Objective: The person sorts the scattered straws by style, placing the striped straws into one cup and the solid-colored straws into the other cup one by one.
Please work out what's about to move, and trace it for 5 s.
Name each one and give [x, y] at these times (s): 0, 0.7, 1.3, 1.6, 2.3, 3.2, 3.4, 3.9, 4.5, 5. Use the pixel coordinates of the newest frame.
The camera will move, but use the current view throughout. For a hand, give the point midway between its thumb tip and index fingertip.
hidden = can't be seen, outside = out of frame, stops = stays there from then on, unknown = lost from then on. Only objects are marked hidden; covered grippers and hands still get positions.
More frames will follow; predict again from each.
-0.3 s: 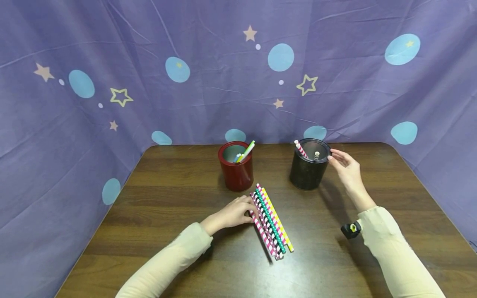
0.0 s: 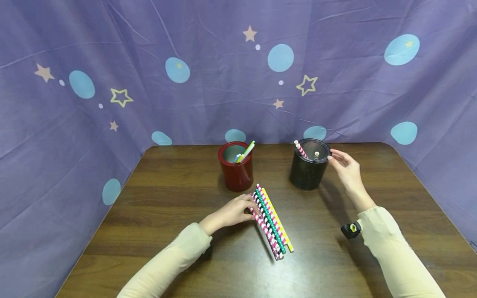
pink and white striped straw: [263, 225] [266, 206] [270, 187] [277, 175] [284, 162] [296, 142] [296, 139] [301, 140] [303, 144] [315, 154]
left hand: [252, 217] [253, 204] [262, 190] [269, 183] [279, 168] [292, 147] [294, 144] [298, 143] [300, 148] [296, 159]

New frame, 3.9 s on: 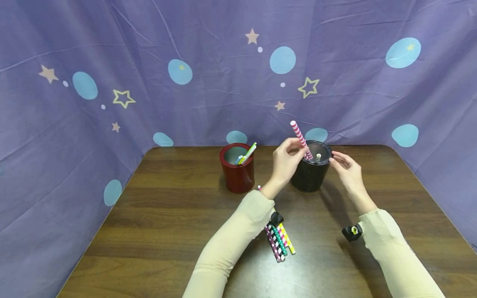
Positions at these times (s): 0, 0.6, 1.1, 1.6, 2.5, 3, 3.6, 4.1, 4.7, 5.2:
pink and white striped straw: [303, 142] [305, 146] [316, 156] stops
left hand: [300, 145] [302, 149] [297, 160] [289, 171] [281, 193] [271, 201] [262, 209] [258, 216] [257, 220] [257, 222]

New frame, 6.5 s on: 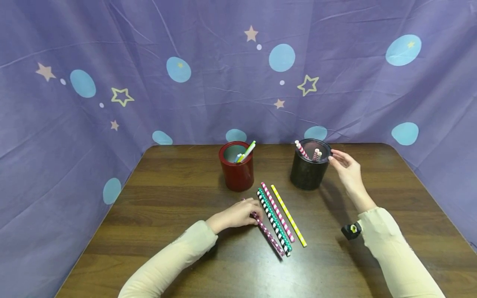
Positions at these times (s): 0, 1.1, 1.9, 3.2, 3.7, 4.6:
maroon straw with white pattern: [264, 228] [270, 209] [278, 184] [294, 142] [302, 137] [303, 143]
left hand: [254, 223] [258, 207] [266, 189] [290, 148] [298, 142] [299, 145]

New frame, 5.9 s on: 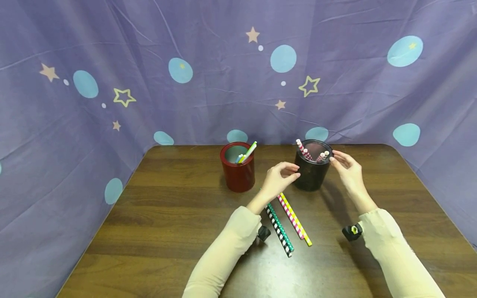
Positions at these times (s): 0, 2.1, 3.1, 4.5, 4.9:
left hand: [294, 171] [267, 209] [265, 217] [261, 219] [264, 214]

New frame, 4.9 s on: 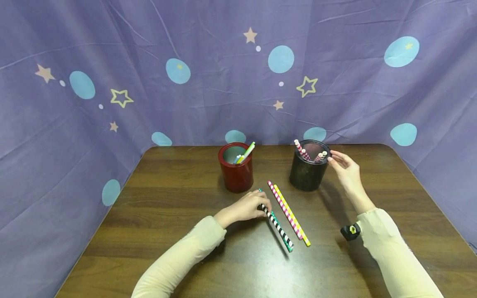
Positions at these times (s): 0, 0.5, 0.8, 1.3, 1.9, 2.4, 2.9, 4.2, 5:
black and white striped straw: [274, 221] [279, 214] [281, 206] [276, 188] [277, 174] [281, 165] [288, 156] [301, 141] [306, 144]
left hand: [263, 215] [267, 210] [268, 204] [268, 193] [270, 180] [276, 172] [284, 163] [298, 146] [301, 146]

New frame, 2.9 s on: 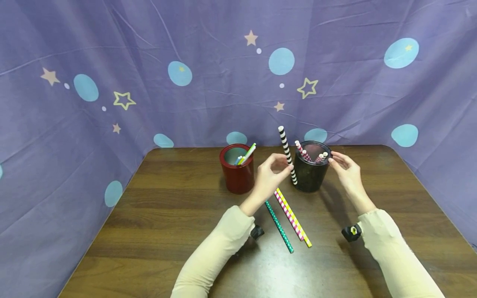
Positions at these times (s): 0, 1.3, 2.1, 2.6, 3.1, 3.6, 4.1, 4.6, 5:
black and white striped straw: [288, 157] [302, 142] [306, 145] [306, 148] [318, 156] stops
left hand: [285, 163] [298, 146] [302, 147] [303, 147] [298, 151] [294, 164] [289, 178] [283, 194] [276, 204]

